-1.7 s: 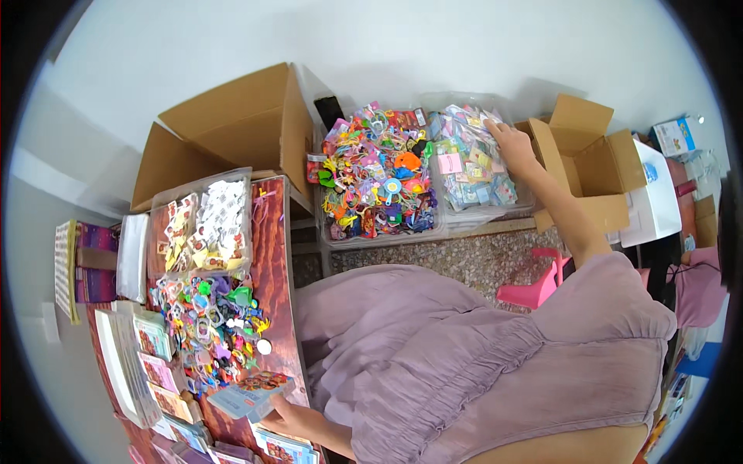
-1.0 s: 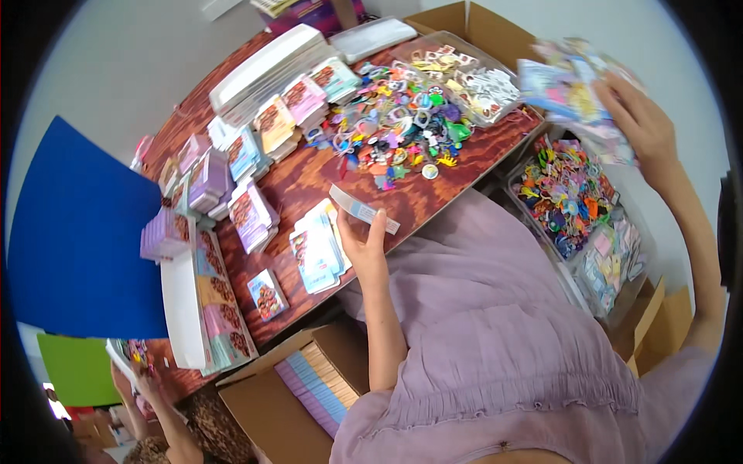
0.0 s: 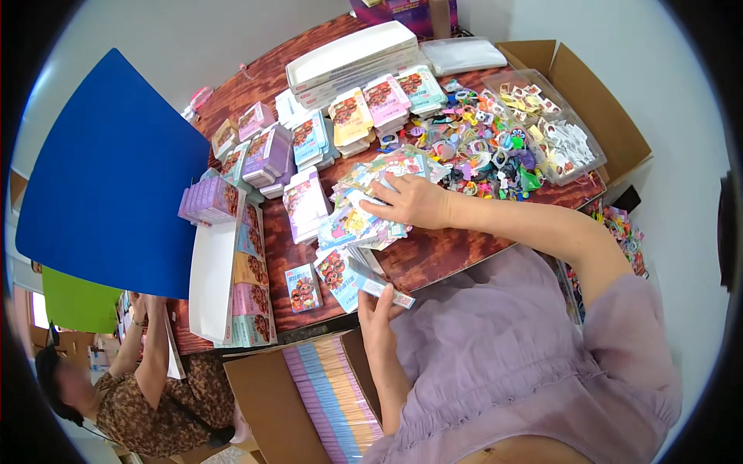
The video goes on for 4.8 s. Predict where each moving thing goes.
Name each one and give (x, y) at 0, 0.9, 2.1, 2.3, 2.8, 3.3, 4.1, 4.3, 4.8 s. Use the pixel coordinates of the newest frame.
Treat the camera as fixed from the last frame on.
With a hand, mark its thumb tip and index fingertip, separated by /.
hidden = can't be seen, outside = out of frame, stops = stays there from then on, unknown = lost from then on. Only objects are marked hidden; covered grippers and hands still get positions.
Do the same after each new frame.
light blue cartoon carton: (378, 285) (398, 243) (405, 225) (404, 233) (409, 251) (416, 242) (424, 244) (439, 236) (433, 242)
bunch of pastel sticker packets: (374, 203) (385, 190) stops
pink sticker packet: hidden (392, 163) (389, 153) (430, 190) (423, 217) (417, 241) (426, 242) hidden hidden
small round badge: (494, 214) (494, 214) (494, 214) (494, 214) (494, 214) (490, 219) (477, 215) (473, 213) (463, 210)
small clear plastic toy: hidden hidden hidden hidden hidden hidden (498, 152) (477, 167) (443, 215)
left hand: (387, 286)/(380, 276) (420, 262)/(393, 245) (423, 244)/(387, 216) (422, 248)/(385, 222) (429, 267)/(395, 240) (436, 258)/(397, 231) (442, 262)/(406, 233) (448, 254)/(417, 224) (439, 258)/(413, 225)
right hand: (391, 210)/(366, 203) (406, 195)/(386, 165) (395, 132)/(400, 134) (427, 162)/(433, 161) (424, 227)/(419, 212) (492, 221)/(497, 211) (502, 152)/(505, 150) (484, 169)/(486, 172) (451, 217)/(454, 216)

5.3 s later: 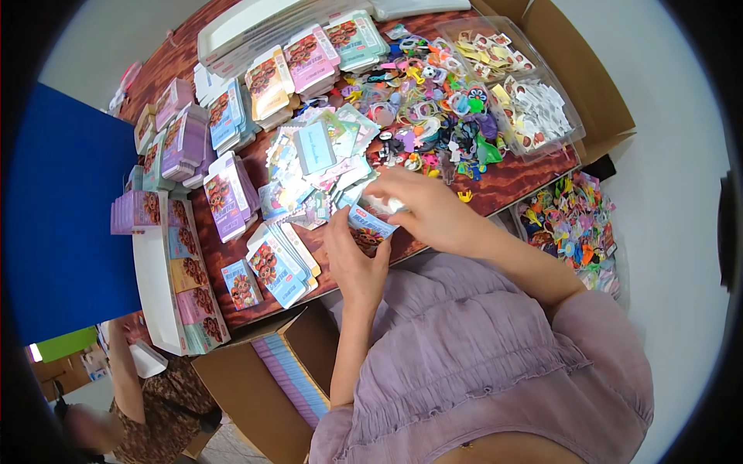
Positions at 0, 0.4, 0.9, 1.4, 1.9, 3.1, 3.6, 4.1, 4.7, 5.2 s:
light blue cartoon carton: (370, 226) (372, 220) (417, 210) (403, 210) (534, 157) (519, 134) (510, 123) (454, 161) (442, 196) (447, 181)
small white sachet with red print: hidden hidden hidden (540, 118) (527, 119) (531, 104) (552, 119) (568, 111) hidden hidden
left hand: (381, 238)/(345, 208) (396, 231)/(358, 200) (425, 231)/(400, 187) (417, 230)/(389, 189) (519, 184)/(531, 130) (514, 166)/(519, 126) (513, 152)/(504, 113) (458, 198)/(444, 148) (448, 233)/(430, 181) (451, 209)/(427, 163)
right hand: (390, 216)/(372, 192) (417, 202)/(410, 190) (535, 131)/(544, 132) (547, 117)/(549, 119) (539, 117)/(541, 119) (534, 102)/(533, 104) (554, 114)/(554, 111) (562, 109)/(561, 109) (540, 121)/(535, 110) (541, 102)/(536, 105)

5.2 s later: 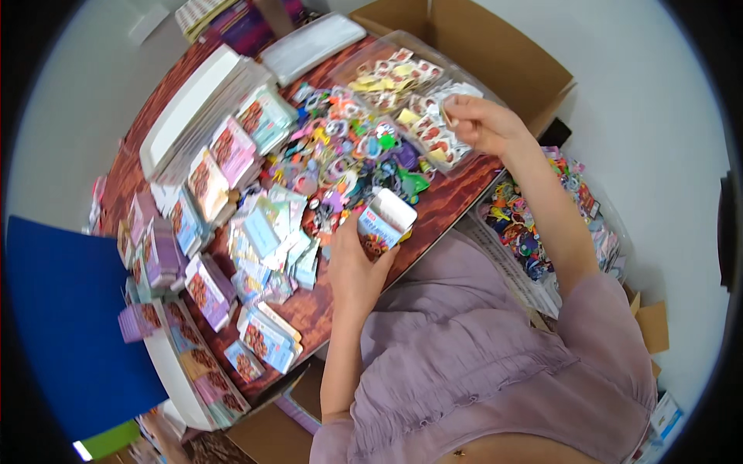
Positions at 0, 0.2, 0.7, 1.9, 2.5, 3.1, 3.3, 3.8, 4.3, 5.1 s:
light blue cartoon carton: (382, 225) (369, 243) (330, 280) (359, 293) (367, 291) (350, 308) (349, 317) (245, 367) stops
light blue cartoon carton: (267, 342) (267, 342) (267, 342) (267, 342) (267, 342) (267, 342) (267, 342) (267, 342) (264, 346) (332, 306)
small white sachet with red print: (447, 114) (385, 210) (326, 261) hidden hidden hidden hidden hidden hidden hidden
left hand: (395, 249)/(357, 215) (386, 259)/(345, 231) (355, 274)/(307, 268) (359, 298)/(328, 271) (371, 299)/(332, 269) (354, 312)/(334, 285) (348, 318)/(331, 295) (245, 373)/(229, 371) (277, 357)/(252, 353) (321, 320)/(300, 304)
right hand: (449, 109)/(447, 113) (383, 199)/(385, 201) (337, 269)/(322, 261) (366, 259)/(364, 256) (361, 269)/(358, 266) (365, 286)/(349, 283) (358, 296)/(343, 292) (287, 308)/(279, 301) (265, 337)/(254, 334) (316, 286)/(307, 279)

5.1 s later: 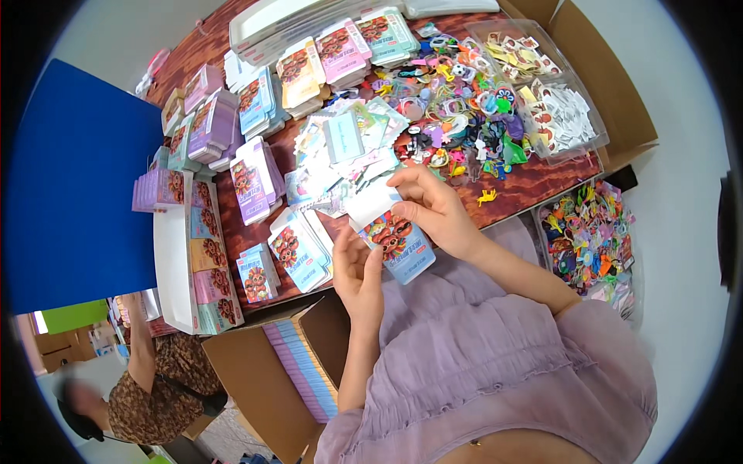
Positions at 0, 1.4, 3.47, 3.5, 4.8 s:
light blue cartoon carton: (395, 238) (408, 260) (354, 220) (354, 224) (383, 213)
blue and grey sticker packet: (342, 137) (342, 137) (358, 161) (362, 178) hidden
left hand: (375, 250)/(357, 225) (396, 263)/(368, 226) (372, 237)/(329, 212) (374, 236)/(332, 211) (399, 236)/(364, 199)
right hand: (394, 208)/(386, 198) (400, 226)/(405, 226) (361, 138)/(370, 139) (368, 151)/(378, 152) (466, 89)/(459, 91)

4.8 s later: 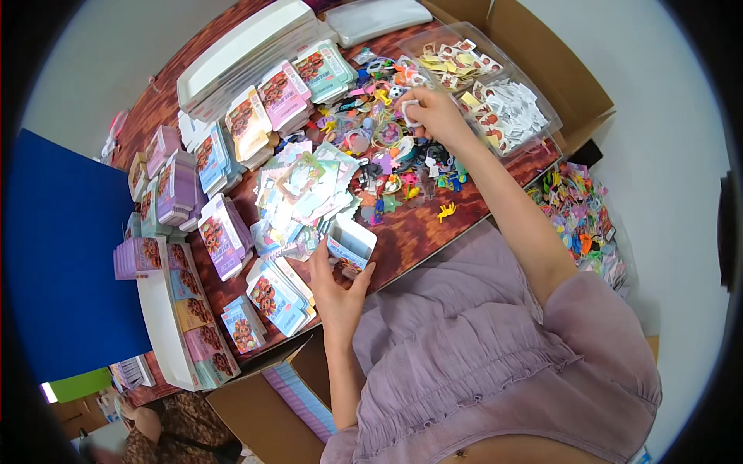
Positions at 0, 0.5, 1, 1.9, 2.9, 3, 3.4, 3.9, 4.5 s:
light blue cartoon carton: (349, 247) (352, 250) (364, 244) (398, 229) (397, 227) (393, 230) (389, 230) (398, 225) (387, 236)
white plastic ring toy: (411, 113) (393, 100) (367, 214) hidden (399, 230) (396, 233) (392, 232) hidden hidden
small white sachet with red print: hidden hidden hidden hidden hidden hidden (489, 111) (524, 107) (400, 213)
left hand: (369, 267)/(328, 238) (372, 265)/(330, 238) (376, 255)/(335, 229) (411, 247)/(378, 212) (408, 252)/(373, 218) (407, 252)/(371, 218) (403, 252)/(368, 219) (408, 251)/(375, 216) (410, 244)/(363, 218)
right hand: (408, 109)/(402, 112) (399, 94)/(402, 91) (377, 224)/(376, 214) (426, 224)/(427, 218) (493, 110)/(495, 101) (493, 112)/(496, 104) (490, 117)/(491, 111) (514, 101)/(514, 99) (403, 218)/(396, 204)

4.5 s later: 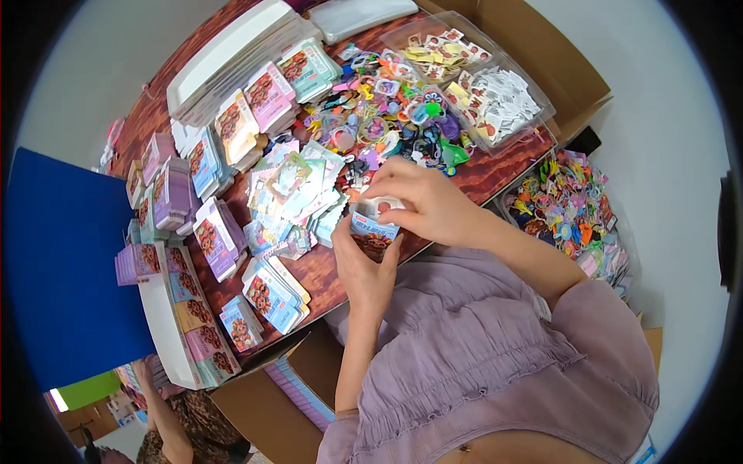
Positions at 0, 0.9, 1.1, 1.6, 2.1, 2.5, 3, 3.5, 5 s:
light blue cartoon carton: (374, 232) (393, 253) (398, 251) (399, 259) (246, 322) (234, 320) (233, 320) (231, 330) (231, 330)
light blue cartoon carton: (271, 300) (271, 300) (271, 300) (271, 300) (271, 300) (277, 304) (247, 302) (304, 291) (363, 263)
left hand: (399, 239)/(350, 215) (387, 256)/(367, 228) (392, 258)/(369, 228) (393, 264)/(372, 233) (235, 327)/(213, 314) (243, 318)/(212, 322) (255, 325)/(226, 311) (294, 306)/(278, 287) (352, 270)/(331, 246)
right hand: (387, 214)/(379, 200) (406, 222)/(400, 221) (403, 229)/(402, 227) (410, 244)/(402, 238) (326, 278)/(314, 265) (272, 284)/(257, 280) (261, 282)/(251, 269) (313, 280)/(302, 272) (377, 234)/(372, 231)

